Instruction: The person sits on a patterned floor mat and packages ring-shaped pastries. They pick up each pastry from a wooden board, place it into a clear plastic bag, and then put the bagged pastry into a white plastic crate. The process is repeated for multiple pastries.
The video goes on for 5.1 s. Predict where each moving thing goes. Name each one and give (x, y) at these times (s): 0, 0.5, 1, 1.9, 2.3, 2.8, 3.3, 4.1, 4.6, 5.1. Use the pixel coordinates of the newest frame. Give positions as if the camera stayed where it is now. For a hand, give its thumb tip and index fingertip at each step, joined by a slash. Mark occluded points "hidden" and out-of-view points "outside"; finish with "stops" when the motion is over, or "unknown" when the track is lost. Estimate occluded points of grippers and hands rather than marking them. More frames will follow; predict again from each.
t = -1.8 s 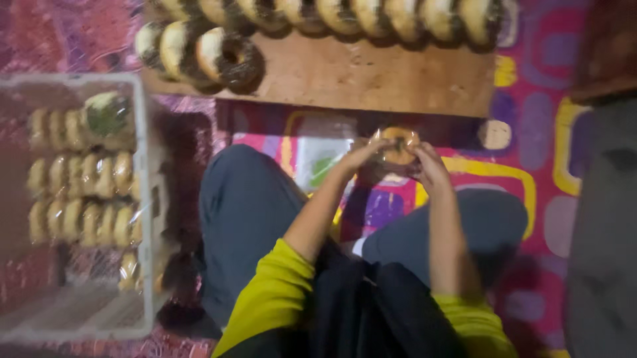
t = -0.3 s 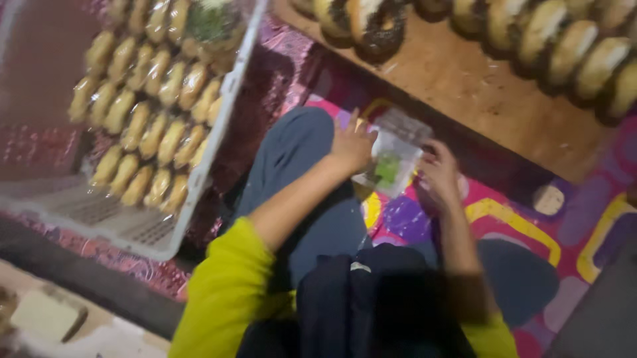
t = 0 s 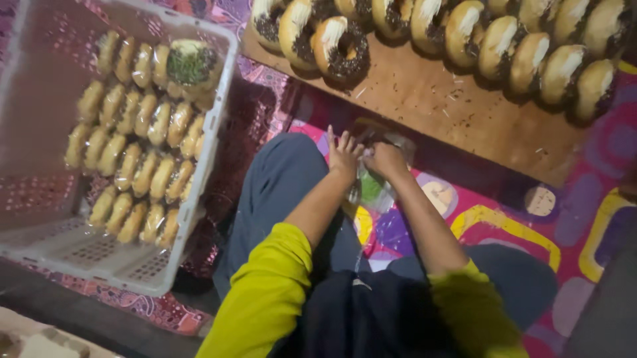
ring pastry with sprinkles and cream: (340, 48) (340, 48) (381, 90) (413, 188) (432, 185) (442, 242) (438, 289) (342, 189) (427, 191) (451, 197)
clear plastic bag with green logo: (374, 169) (365, 171) (262, 138) (379, 158) (411, 169) (440, 232) (436, 283) (343, 189) (428, 192) (450, 202)
left hand: (356, 166)/(362, 145) (332, 144)/(338, 135) (235, 137)/(257, 125) (375, 161)/(383, 148) (410, 175)/(421, 177) (415, 209)/(416, 194) (432, 264)/(434, 256) (316, 212)/(313, 208) (370, 206)/(369, 181) (368, 166)/(373, 150)
right hand: (362, 160)/(372, 152) (355, 213)/(352, 173) (370, 115)/(423, 53) (398, 214)/(490, 172) (423, 217)/(513, 196) (473, 216)/(472, 206) (490, 260)/(501, 246) (377, 211)/(371, 209) (429, 199)/(440, 191) (375, 156)/(382, 159)

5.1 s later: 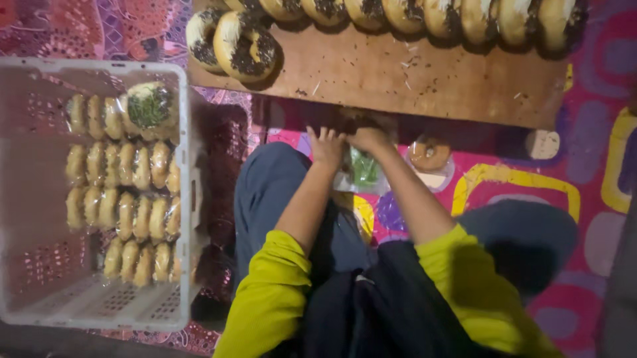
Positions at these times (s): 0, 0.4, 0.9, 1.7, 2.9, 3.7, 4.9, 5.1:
ring pastry with sprinkles and cream: (246, 47) (246, 47) (262, 49) (377, 181) hidden (393, 300) (389, 182) (436, 160)
clear plastic bag with green logo: (361, 154) (329, 155) (219, 166) (321, 162) (418, 277) (396, 306) (390, 183) (433, 164)
left hand: (342, 149)/(343, 131) (302, 143)/(300, 135) (205, 158)/(216, 137) (285, 142)/(307, 127) (402, 239)/(411, 235) (386, 280)/(395, 271) (338, 227)/(329, 199) (354, 188)/(345, 155)
right hand: (346, 137)/(354, 137) (328, 201)/(321, 170) (256, 92)/(298, 10) (364, 198)/(448, 136) (423, 242)/(427, 230) (454, 241)/(461, 205) (400, 183)/(407, 168) (432, 158)/(449, 149)

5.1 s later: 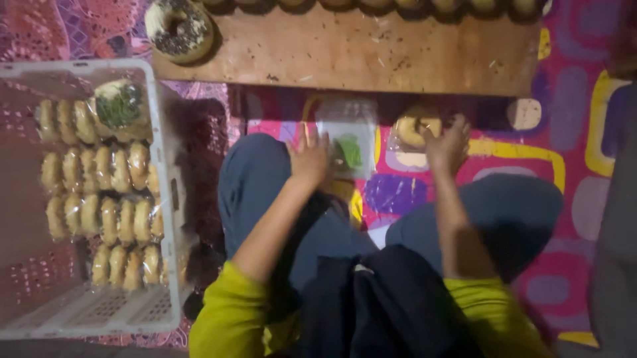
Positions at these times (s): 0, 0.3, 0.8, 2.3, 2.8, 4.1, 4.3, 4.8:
ring pastry with sprinkles and cream: (418, 129) (422, 131) (422, 131) (422, 131) (422, 131) (422, 131) (422, 131) (413, 144)
ring pastry with sprinkles and cream: (179, 30) (179, 30) (179, 30) (326, 156) (351, 167) (284, 191) (292, 186) (411, 127)
clear plastic bag with green logo: (415, 133) (420, 135) (420, 135) (420, 135) (420, 135) (420, 135) (420, 135) (412, 146)
clear plastic bag with green logo: hidden (348, 142) (295, 154) (308, 139) (350, 162) (286, 187) (294, 186) (411, 128)
left hand: (340, 165)/(328, 132) (334, 161)/(325, 124) (260, 129)/(277, 118) (305, 134)/(312, 123) (342, 151)/(349, 138) (264, 202)/(266, 198) (271, 204)/(270, 200) (409, 131)/(395, 121)
right hand: (416, 129)/(433, 118) (335, 137)/(342, 131) (305, 194)/(289, 160) (331, 178)/(382, 103) (376, 152)/(375, 138) (329, 173)/(322, 170) (328, 179)/(325, 176) (425, 137)/(430, 126)

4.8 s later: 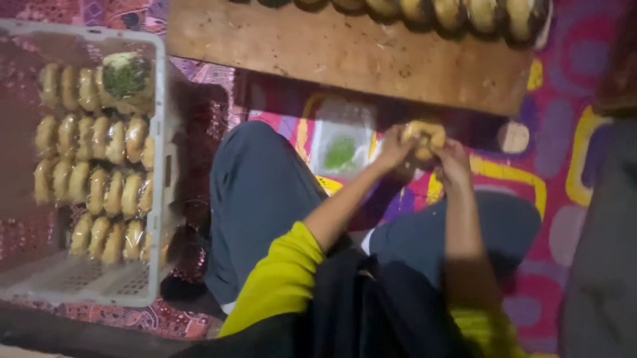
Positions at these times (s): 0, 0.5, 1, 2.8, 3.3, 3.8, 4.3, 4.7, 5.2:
ring pastry with sprinkles and cream: hidden (428, 154) (428, 154) (110, 47) (107, 60) stops
ring pastry with sprinkles and cream: (424, 151) (118, 195) (78, 223) (77, 210) stops
ring pastry with sprinkles and cream: (424, 135) (168, 190) (70, 211) (59, 207) stops
ring pastry with sprinkles and cream: (527, 18) (527, 18) (527, 18) (527, 18) (527, 18) (527, 18) (589, 16) (534, 95) (448, 172)
clear plastic bag with green logo: hidden (429, 158) (429, 158) (109, 47) (107, 62) stops
clear plastic bag with green logo: (423, 153) (119, 194) (78, 223) (77, 210) stops
clear plastic bag with green logo: (424, 137) (168, 190) (71, 211) (59, 207) stops
clear plastic bag with green logo: hidden hidden hidden hidden (359, 145) (367, 148) (343, 146) (344, 154) (375, 133)
left hand: (422, 139)/(409, 128) (186, 209)/(121, 173) (80, 206)/(42, 196) (112, 46)/(43, 49) (345, 157)/(348, 119) (346, 121)/(342, 114) (319, 127)/(340, 123) (327, 135)/(346, 132) (340, 113)/(366, 112)
right hand: (436, 148)/(442, 139) (349, 203)/(344, 183) (377, 198)/(375, 185) (390, 223)/(395, 211) (354, 136)/(360, 127) (369, 173)/(364, 151) (566, 21)/outside (508, 132)/(606, 127) (431, 187)/(541, 178)

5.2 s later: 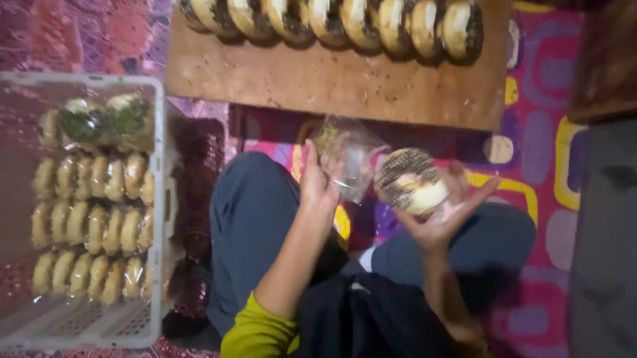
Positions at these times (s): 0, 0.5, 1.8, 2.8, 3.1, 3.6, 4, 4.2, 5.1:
ring pastry with sprinkles and cream: (410, 182) (369, 173) (356, 278) (260, 215) (238, 216) (85, 122) (78, 123) stops
clear plastic bag with green logo: (343, 156) (363, 162) (357, 276) (261, 216) (240, 217) (85, 122) (77, 125) stops
clear plastic bag with green logo: hidden hidden hidden hidden hidden hidden (338, 165) (333, 173) (298, 153)
left hand: (309, 142)/(333, 138) (358, 161)/(358, 149) (368, 257)/(375, 263) (235, 227)/(230, 216) (223, 229)/(191, 198) (76, 116)/(35, 112) (329, 179)/(323, 142) (324, 188)/(319, 150) (272, 147)/(286, 141)
right hand: (399, 198)/(488, 176) (361, 202)/(439, 157) (401, 254)/(396, 200) (276, 226)/(276, 204) (256, 238)/(251, 204) (368, 224)/(367, 210) (350, 163)/(351, 148) (324, 165)/(331, 161) (445, 36)/(525, 20)

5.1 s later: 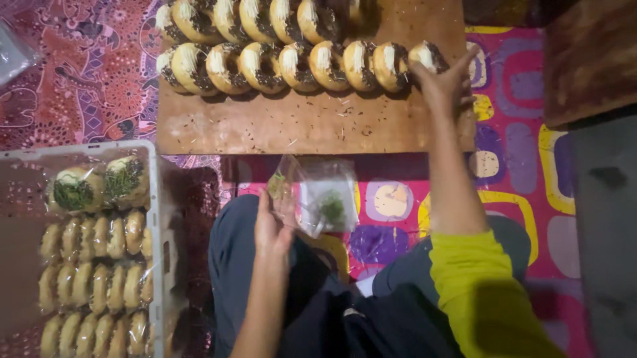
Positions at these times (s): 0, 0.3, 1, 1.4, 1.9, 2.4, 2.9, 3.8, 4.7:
ring pastry with sprinkles and cream: (428, 64) (438, 125) (368, 222) (345, 199) (364, 236) (326, 273) (328, 268) (356, 200) (383, 189)
clear plastic bag with green logo: (287, 194) (285, 202) (328, 196) (341, 195) (362, 232) (325, 271) (329, 275) (352, 204) (383, 194)
left hand: (261, 192)/(274, 183) (259, 199)/(273, 189) (289, 192)/(305, 183) (336, 199)/(344, 190) (340, 223)/(347, 213) (319, 264)/(331, 255) (291, 248)/(316, 228) (312, 244)/(302, 221) (294, 189)/(288, 180)
right hand: (408, 72)/(477, 49) (431, 162)/(489, 129) (365, 238)/(435, 208) (354, 233)/(408, 180) (380, 213)/(374, 204) (418, 216)/(419, 205) (333, 263)/(325, 245) (361, 201)/(360, 190) (333, 225)/(319, 207)

